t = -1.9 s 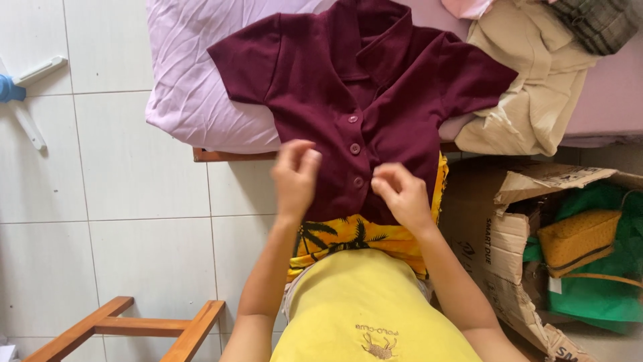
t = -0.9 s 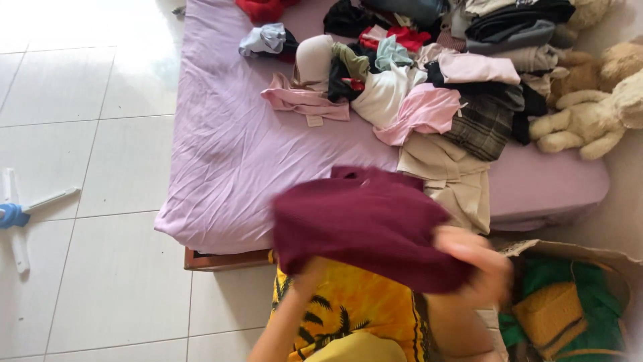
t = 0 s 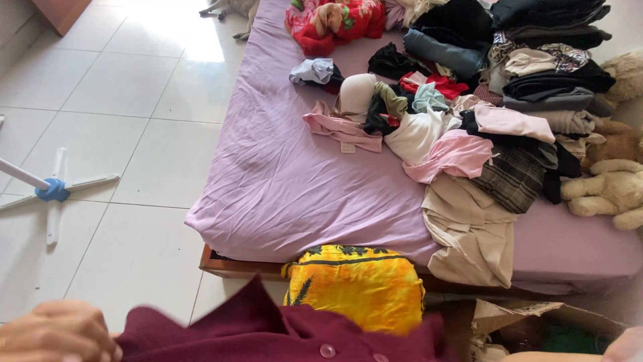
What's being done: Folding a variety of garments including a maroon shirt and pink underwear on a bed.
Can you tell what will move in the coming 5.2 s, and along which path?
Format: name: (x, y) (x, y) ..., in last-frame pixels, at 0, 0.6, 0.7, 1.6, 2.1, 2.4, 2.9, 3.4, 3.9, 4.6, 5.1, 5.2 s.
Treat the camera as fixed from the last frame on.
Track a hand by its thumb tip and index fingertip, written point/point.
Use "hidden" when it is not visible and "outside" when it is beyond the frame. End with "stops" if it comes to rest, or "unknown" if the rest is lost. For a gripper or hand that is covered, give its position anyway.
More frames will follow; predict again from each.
maroon button-up shirt: (291, 334) (343, 217) (344, 206) (346, 191) (347, 180) (345, 192) (348, 184) (341, 166) (340, 173) stops
left hand: (66, 361)/(76, 355) (287, 153)/(278, 146) (286, 156)/(275, 154) (306, 163)/(307, 147) (291, 132)/(293, 126) (285, 165)/(278, 151) (268, 149)/(265, 144) (276, 140)/(269, 122) (318, 163)/(302, 138) (309, 172)/(293, 151) (321, 211)/(313, 205) (327, 214)/(315, 204)
right hand: (583, 277)/(588, 271) (415, 178)/(430, 168) (402, 180)/(418, 165) (393, 173)/(398, 154) (426, 165)/(424, 163) (414, 192)/(414, 179) (427, 160)/(429, 160) (400, 141)/(406, 134) (363, 168)/(371, 147) (397, 155)/(398, 155) (367, 191)/(369, 190) (377, 187)/(379, 187)

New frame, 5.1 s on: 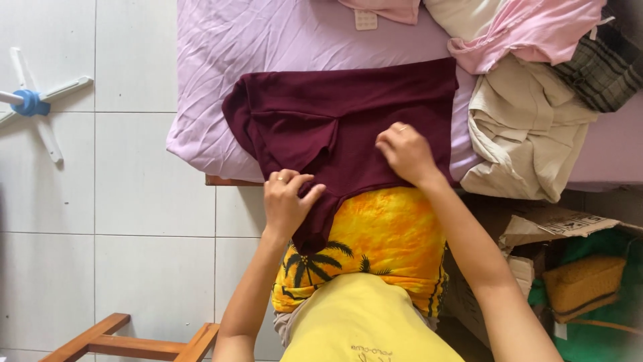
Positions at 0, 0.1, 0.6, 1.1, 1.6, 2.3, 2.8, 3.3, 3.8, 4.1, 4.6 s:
maroon button-up shirt: (342, 133) (342, 133) (342, 133) (333, 134) (333, 132) (334, 125) (332, 124) (335, 107) (331, 120) stops
left hand: (320, 184)/(308, 177) (327, 187)/(311, 174) (320, 178)/(317, 179) (384, 226)/(389, 219) (269, 191)/(262, 171) (264, 163)/(270, 166) (266, 144)/(248, 134) (233, 137)/(232, 140) (247, 135)/(236, 132) (257, 117)/(250, 117) (266, 138)/(246, 125)
right hand: (378, 145)/(381, 144) (391, 139)/(395, 138) (391, 159)/(394, 155) (407, 174)/(407, 176) (426, 197)/(424, 182) (437, 151)/(434, 146) (423, 120)/(438, 105) (450, 111)/(449, 99) (432, 121)/(446, 106) (430, 111)/(439, 108) (396, 95)/(408, 81)

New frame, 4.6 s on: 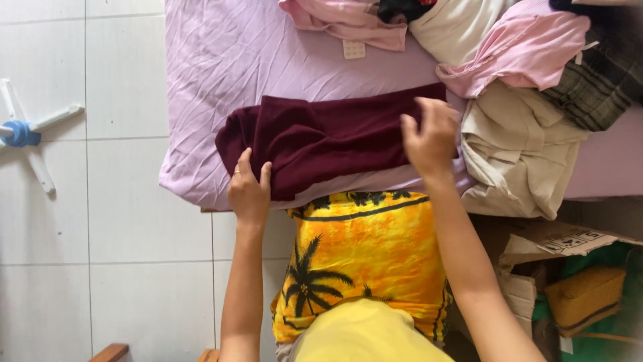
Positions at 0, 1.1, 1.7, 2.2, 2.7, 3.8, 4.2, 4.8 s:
left hand: (269, 160)/(248, 148) (312, 155)/(266, 120) (395, 163)/(394, 139) (435, 162)/(424, 119) (437, 141)/(433, 139) (464, 162)/(469, 156) (326, 132)/(310, 114) (272, 167)/(252, 168)
right hand: (401, 115)/(414, 101) (343, 149)/(359, 107) (476, 131)/(473, 131) (447, 147)/(463, 134) (472, 145)/(471, 145) (496, 161)/(502, 157) (426, 122)/(428, 108) (454, 124)/(460, 109)

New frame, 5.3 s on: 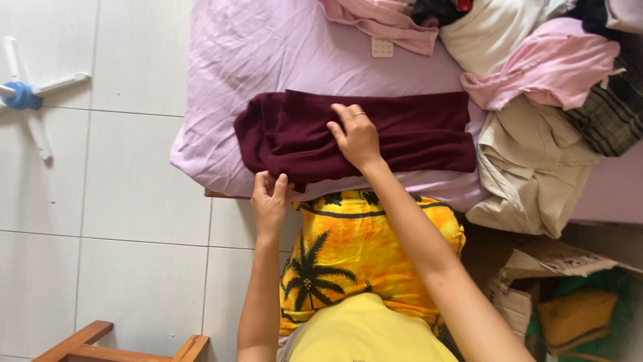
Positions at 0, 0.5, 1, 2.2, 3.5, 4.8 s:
left hand: (281, 175)/(277, 176) (290, 168)/(285, 154) (248, 153)/(247, 158) (311, 158)/(279, 131) (193, 123)/(199, 123) (189, 110)/(197, 112)
right hand: (329, 125)/(332, 109) (336, 120)/(341, 108) (338, 121)/(340, 112) (344, 104)/(349, 103) (318, 100)/(321, 101) (354, 67)/(352, 74)

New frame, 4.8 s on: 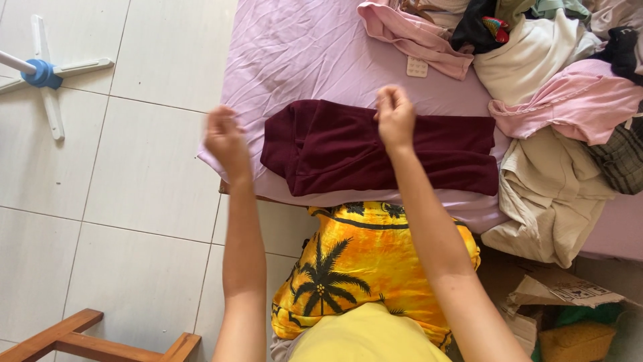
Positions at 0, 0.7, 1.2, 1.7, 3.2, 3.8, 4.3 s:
maroon button-up shirt: (372, 151) (372, 151) (348, 154) (318, 149) (325, 99) (306, 74) (308, 138)
left hand: (220, 111)/(226, 113) (370, 175)/(356, 133) (380, 145)/(385, 128) (285, 138)/(286, 128) (309, 89)/(321, 79) (295, 109)/(295, 107) (300, 186)/(292, 185)
right hand: (382, 87)/(379, 93) (450, 160)/(479, 139) (434, 153)/(449, 118) (417, 160)/(417, 139) (384, 190)/(415, 141) (391, 181)/(411, 152) (366, 149)/(371, 127)

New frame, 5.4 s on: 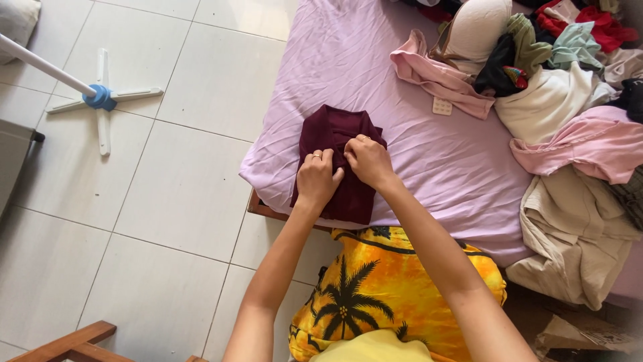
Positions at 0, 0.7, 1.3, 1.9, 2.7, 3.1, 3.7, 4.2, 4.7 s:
maroon button-up shirt: (340, 169) (340, 162) (343, 164) (345, 163) (345, 160) (345, 159) (340, 158) (333, 161) (353, 61)
left hand: (338, 166)/(330, 153) (349, 174)/(344, 162) (358, 158)/(344, 143) (333, 145)/(326, 139) (361, 164)/(354, 143) (309, 132)/(307, 137) (304, 139)/(296, 143) (308, 154)/(292, 145) (317, 59)/(305, 30)
right hand: (346, 153)/(349, 150) (368, 146)/(371, 142) (363, 137)/(356, 130) (355, 129)/(356, 123) (373, 107)/(388, 94) (380, 118)/(389, 113) (380, 133)/(384, 134) (353, 164)/(364, 155) (373, 87)/(385, 60)

